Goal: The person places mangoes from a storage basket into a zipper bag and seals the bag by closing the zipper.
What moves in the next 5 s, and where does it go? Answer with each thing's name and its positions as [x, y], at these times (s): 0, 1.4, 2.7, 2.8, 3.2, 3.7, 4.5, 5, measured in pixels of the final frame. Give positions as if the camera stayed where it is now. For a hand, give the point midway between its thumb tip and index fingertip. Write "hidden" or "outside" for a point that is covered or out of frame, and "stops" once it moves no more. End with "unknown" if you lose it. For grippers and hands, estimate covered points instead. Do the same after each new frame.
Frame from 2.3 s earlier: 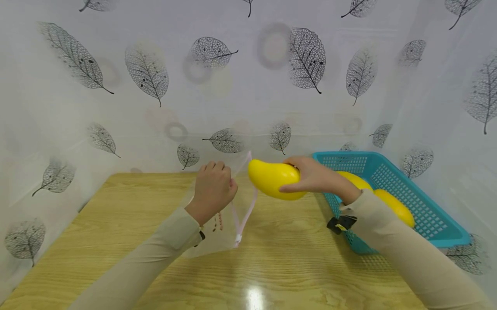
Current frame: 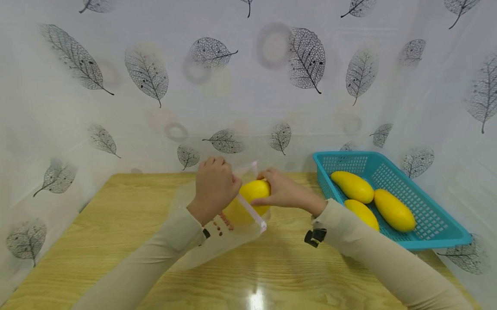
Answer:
clear zipper bag with pink zipper: [222, 220] [222, 216] [213, 212] [212, 213] [212, 214] [213, 215] [218, 216] [219, 216]
yellow mango: [248, 201] [219, 216] [200, 216] [199, 217] stops
left hand: [228, 180] [217, 176] [210, 172] [212, 174] [212, 175] [216, 174] [224, 187] [229, 195]
right hand: [254, 194] [266, 204] [253, 195] [253, 196] [255, 198] [255, 199] [253, 194] [254, 195]

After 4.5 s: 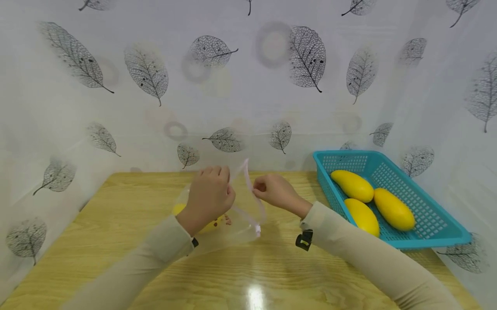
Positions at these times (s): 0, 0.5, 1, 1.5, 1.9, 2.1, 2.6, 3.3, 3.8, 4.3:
right hand: [253, 193] [254, 194] [255, 198] [264, 191] [289, 168] [309, 157] [337, 156] [352, 171] [355, 180] [355, 184]

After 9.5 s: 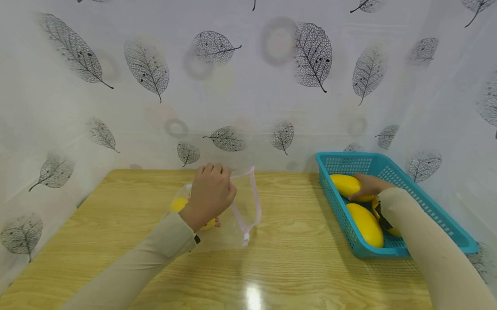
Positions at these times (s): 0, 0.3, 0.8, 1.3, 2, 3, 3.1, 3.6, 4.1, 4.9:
yellow mango: [353, 187] [352, 187] [352, 185] [353, 183] [360, 176] [359, 170] [359, 169] [351, 164] [339, 161] [312, 168]
right hand: [351, 188] [351, 187] [354, 185] [357, 183] [365, 176] [362, 172] [362, 171] [355, 167] [343, 163] [319, 170]

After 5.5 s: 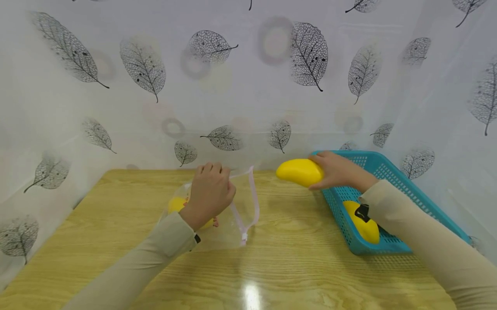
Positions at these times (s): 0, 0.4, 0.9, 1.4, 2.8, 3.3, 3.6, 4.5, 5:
yellow mango: [301, 172] [298, 175] [295, 178] [287, 179] [253, 199] [245, 207] [235, 211] [226, 220] [219, 226]
left hand: [224, 182] [224, 182] [224, 182] [224, 182] [220, 179] [220, 178] [220, 177] [214, 173] [216, 174]
right hand: [308, 174] [306, 177] [302, 179] [295, 181] [261, 200] [253, 205] [244, 207] [251, 211] [243, 219]

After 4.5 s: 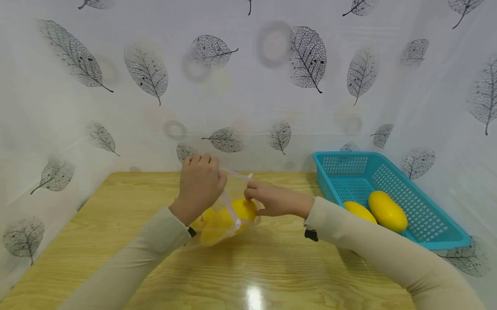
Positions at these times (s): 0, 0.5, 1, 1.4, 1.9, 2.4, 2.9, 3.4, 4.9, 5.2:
clear zipper bag with pink zipper: [212, 213] [209, 214] [209, 213] [210, 211] [211, 211] [213, 209] [216, 202] [220, 188] [214, 203] [215, 206]
yellow mango: [192, 216] [188, 212] [189, 212] [192, 215] [197, 216] [198, 216] [205, 210] [214, 212] [198, 225] [199, 225]
yellow mango: [228, 220] [221, 226] [219, 224] [218, 224] [219, 223] [220, 220] [224, 212] [223, 194] [209, 218] [210, 219]
left hand: [215, 173] [217, 175] [217, 175] [213, 173] [211, 173] [211, 173] [207, 164] [194, 146] [203, 166] [206, 172]
right hand: [252, 211] [244, 219] [243, 215] [248, 215] [255, 215] [252, 202] [247, 181] [248, 158] [252, 196] [253, 192]

